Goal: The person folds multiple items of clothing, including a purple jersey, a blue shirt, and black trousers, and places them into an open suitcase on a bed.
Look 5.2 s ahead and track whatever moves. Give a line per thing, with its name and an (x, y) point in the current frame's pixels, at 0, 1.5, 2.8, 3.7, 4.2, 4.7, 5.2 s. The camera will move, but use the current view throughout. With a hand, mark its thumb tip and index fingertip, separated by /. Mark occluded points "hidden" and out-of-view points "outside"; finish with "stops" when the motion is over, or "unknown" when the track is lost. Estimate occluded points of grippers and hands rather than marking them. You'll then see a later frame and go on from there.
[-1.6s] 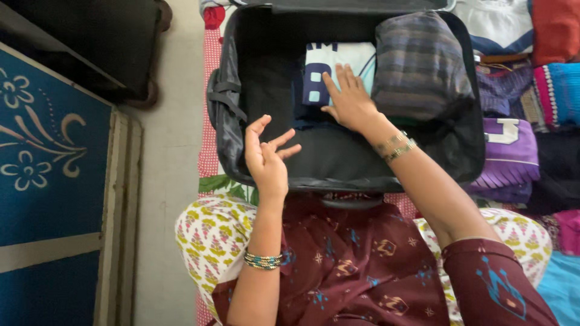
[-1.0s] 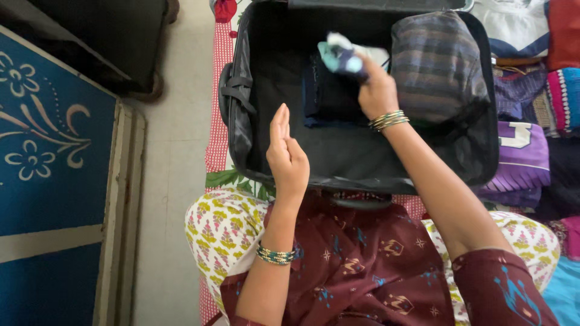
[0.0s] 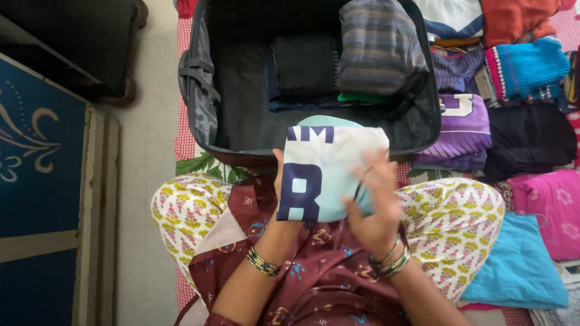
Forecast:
light blue jersey with navy lettering: (332, 172) (459, 127) (451, 125) stops
left hand: (277, 154)/(311, 141) (308, 121)/(310, 108) (295, 119)/(301, 112) (311, 125)/(301, 102) (301, 94)/(305, 54) (311, 98)/(309, 48) (311, 96)/(310, 48)
right hand: (334, 198)/(349, 166) (465, 138)/(466, 133) (462, 114)/(483, 99) (420, 125)/(420, 111) (370, 131)/(369, 127) (378, 131)/(369, 126) unknown

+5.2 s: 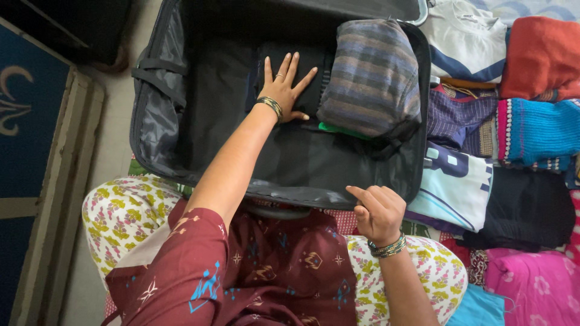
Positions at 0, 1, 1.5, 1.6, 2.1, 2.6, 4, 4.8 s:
black garment with white doodle print: hidden (296, 70) (323, 204) (319, 212) (320, 210) (327, 212) (321, 219) (316, 214)
folded black trousers: (292, 81) (296, 97) hidden hidden hidden hidden hidden hidden
left hand: (307, 120)/(316, 68) (278, 74)/(278, 81) (257, 164)/(287, 168) (265, 181)/(277, 165) (210, 217)/(187, 186) (264, 247)/(256, 221) (324, 288)/(327, 241) (315, 281)/(332, 238)

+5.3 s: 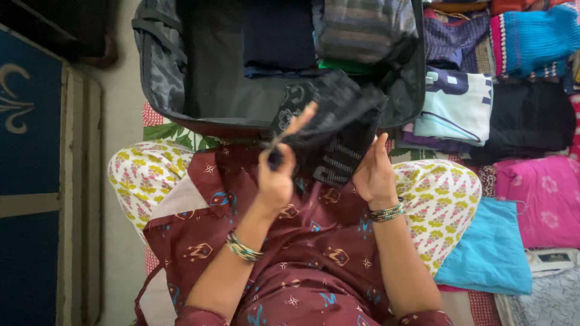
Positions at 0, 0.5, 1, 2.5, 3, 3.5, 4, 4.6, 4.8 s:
black garment with white doodle print: (315, 110) (315, 121) (269, 115) (484, 168) (487, 105) (481, 109) stops
folded black trousers: (344, 152) (341, 160) (418, 234) (443, 235) (443, 235) (443, 235) (443, 235) (422, 190) (418, 182)
left hand: (304, 153)/(317, 121) (290, 152)/(316, 118) (206, 119)/(214, 75) (298, 126)/(279, 84) (306, 108)/(302, 76) (308, 108)/(303, 76) (346, 147)/(353, 134) (381, 202)/(397, 198) (371, 192)/(398, 189)
right hand: (383, 135)/(356, 121) (400, 140)/(353, 122) (447, 214)/(448, 188) (464, 204)/(493, 176) (505, 106)/(499, 103) (496, 112)/(517, 105) (442, 224)/(470, 202) (378, 228)/(398, 205) (371, 214)/(424, 187)

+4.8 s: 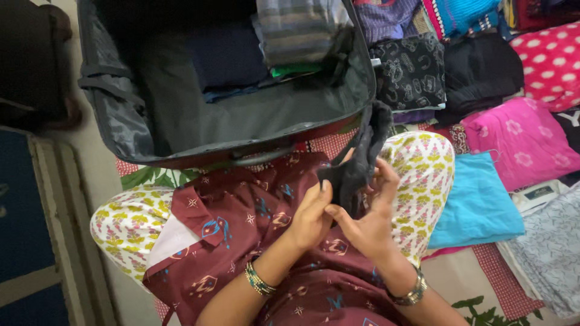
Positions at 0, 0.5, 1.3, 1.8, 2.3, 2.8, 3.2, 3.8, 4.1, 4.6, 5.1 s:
folded black trousers: (361, 158) (384, 172) (371, 173) (370, 172) (370, 169) (380, 169) (409, 168) (413, 166) (415, 169) (415, 174) (377, 178)
left hand: (326, 181)/(353, 170) (274, 151)/(304, 153) (285, 152)/(310, 153) (286, 150)/(310, 151) (286, 149)/(310, 150) (289, 147)/(314, 141) (362, 160)/(358, 142) (342, 167)/(349, 151) (407, 225)/(420, 184) (403, 235)/(412, 186) (342, 183)/(356, 169)
right hand: (329, 202)/(370, 162) (479, 162)/(466, 151) (401, 210)/(418, 157) (409, 204)/(404, 183) (381, 206)/(383, 182) (358, 209)/(373, 170) (382, 191)/(402, 165) (433, 158)/(443, 146) (442, 165)/(462, 160) (424, 175)/(433, 151) (452, 164)/(461, 146)

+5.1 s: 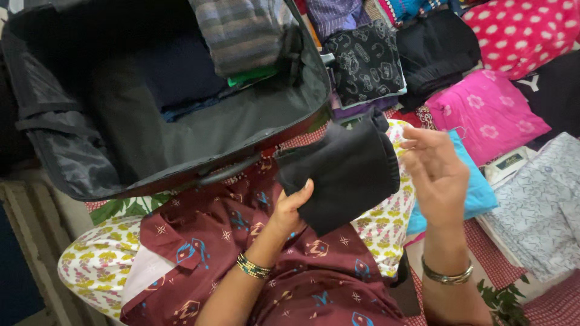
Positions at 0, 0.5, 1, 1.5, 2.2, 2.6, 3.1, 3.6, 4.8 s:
folded black trousers: (343, 172) (333, 178) (335, 176) (330, 186) (334, 205) (337, 206) (353, 172) (368, 65) (377, 62)
left hand: (310, 183)/(324, 166) (313, 203)/(319, 174) (324, 210)/(328, 175) (314, 219)/(324, 184) (297, 210)/(320, 191) (289, 203)/(326, 191) (322, 163)/(331, 148) (320, 47)/(294, 20) (178, 137)/(174, 125)
right hand: (408, 147)/(414, 128) (356, 180)/(378, 167) (368, 176)/(379, 168) (373, 196)/(369, 186) (367, 180)/(369, 174) (372, 167)/(369, 160) (394, 147)/(370, 146) (398, 36)/(389, 33) (333, 72)/(346, 30)

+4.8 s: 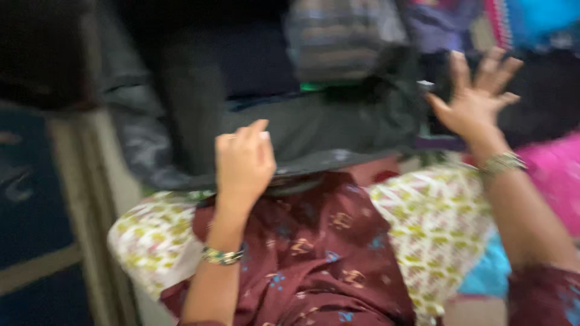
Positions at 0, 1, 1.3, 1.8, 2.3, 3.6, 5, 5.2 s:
grey striped garment: (340, 38) (340, 38) (340, 38) (347, 28) (396, 103) (460, 278) outside outside
left hand: (264, 136)/(262, 123) (289, 121)/(286, 104) (338, 95)/(360, 35) (323, 65)/(356, 35) (385, 160)/(432, 140) (454, 286)/(456, 247) (354, 159)/(347, 133) (327, 160)/(316, 141)
right hand: (427, 100)/(459, 59) (356, 140)/(354, 133) (356, 138)/(355, 134) (359, 138)/(359, 132) (434, 154)/(398, 130) outside/(551, 286) outside outside

